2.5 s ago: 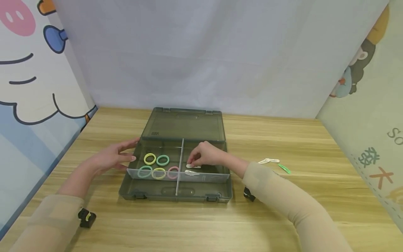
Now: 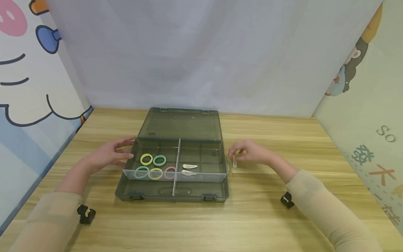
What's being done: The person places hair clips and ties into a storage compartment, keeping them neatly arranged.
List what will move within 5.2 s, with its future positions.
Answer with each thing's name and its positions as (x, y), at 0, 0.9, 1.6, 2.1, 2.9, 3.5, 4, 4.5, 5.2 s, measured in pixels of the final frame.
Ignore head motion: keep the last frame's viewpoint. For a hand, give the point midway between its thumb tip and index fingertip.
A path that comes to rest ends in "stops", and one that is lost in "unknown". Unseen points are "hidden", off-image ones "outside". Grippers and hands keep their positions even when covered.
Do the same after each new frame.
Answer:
white hair clip: (235, 162) (234, 164) (233, 161) (232, 155) (209, 151) (195, 154) (190, 158) stops
right hand: (227, 158) (230, 162) (227, 158) (227, 153) (205, 149) (190, 152) (186, 156) stops

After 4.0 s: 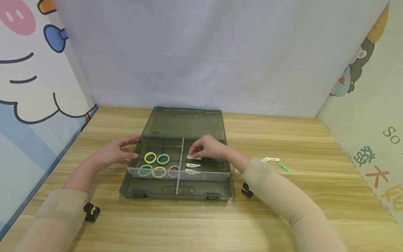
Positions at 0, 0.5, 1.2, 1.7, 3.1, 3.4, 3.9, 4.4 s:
right hand: (189, 155) (189, 158) (189, 156) (195, 153) (238, 153) (248, 156) (254, 158) (254, 159)

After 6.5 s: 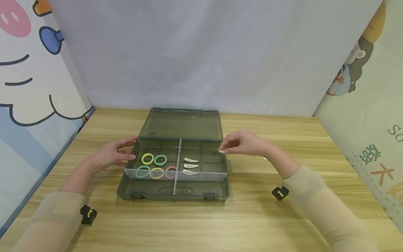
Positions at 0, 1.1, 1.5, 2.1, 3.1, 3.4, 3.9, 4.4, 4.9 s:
white hair clip: (223, 152) (210, 168) (211, 171) stops
right hand: (219, 151) (206, 166) (206, 169) (205, 168) (225, 153) (239, 151) (258, 151) (262, 156) (262, 157)

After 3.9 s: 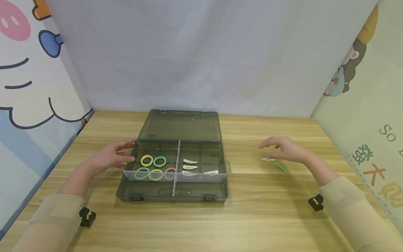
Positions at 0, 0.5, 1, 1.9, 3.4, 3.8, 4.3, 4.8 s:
white hair clip: (268, 159) (268, 159) (268, 159) (262, 153) (214, 151) (209, 156) (209, 165) (210, 167)
right hand: (256, 151) (261, 156) (261, 158) (256, 153) (210, 149) (205, 154) (204, 162) (205, 164)

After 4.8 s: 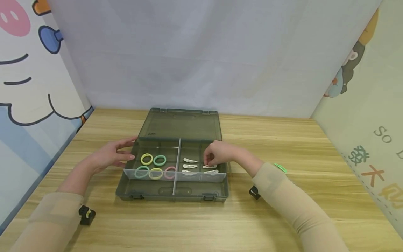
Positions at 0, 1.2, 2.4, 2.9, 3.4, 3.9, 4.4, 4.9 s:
green hair clip: (280, 168) (280, 168) (280, 168) (280, 166) (281, 166) (280, 165) (277, 164) (269, 155)
right hand: (205, 163) (212, 158) (264, 157) (271, 163) (271, 165) (272, 164) (270, 161) (262, 153)

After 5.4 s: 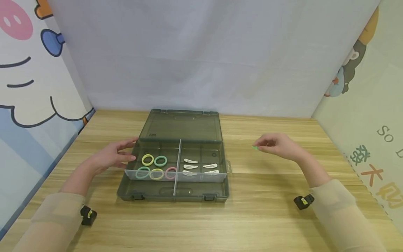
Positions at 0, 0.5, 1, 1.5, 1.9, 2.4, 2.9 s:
green hair clip: (256, 148) (238, 141) (218, 143) (209, 151) (208, 158) stops
right hand: (250, 147) (233, 140) (215, 142) (205, 150) (203, 156) stops

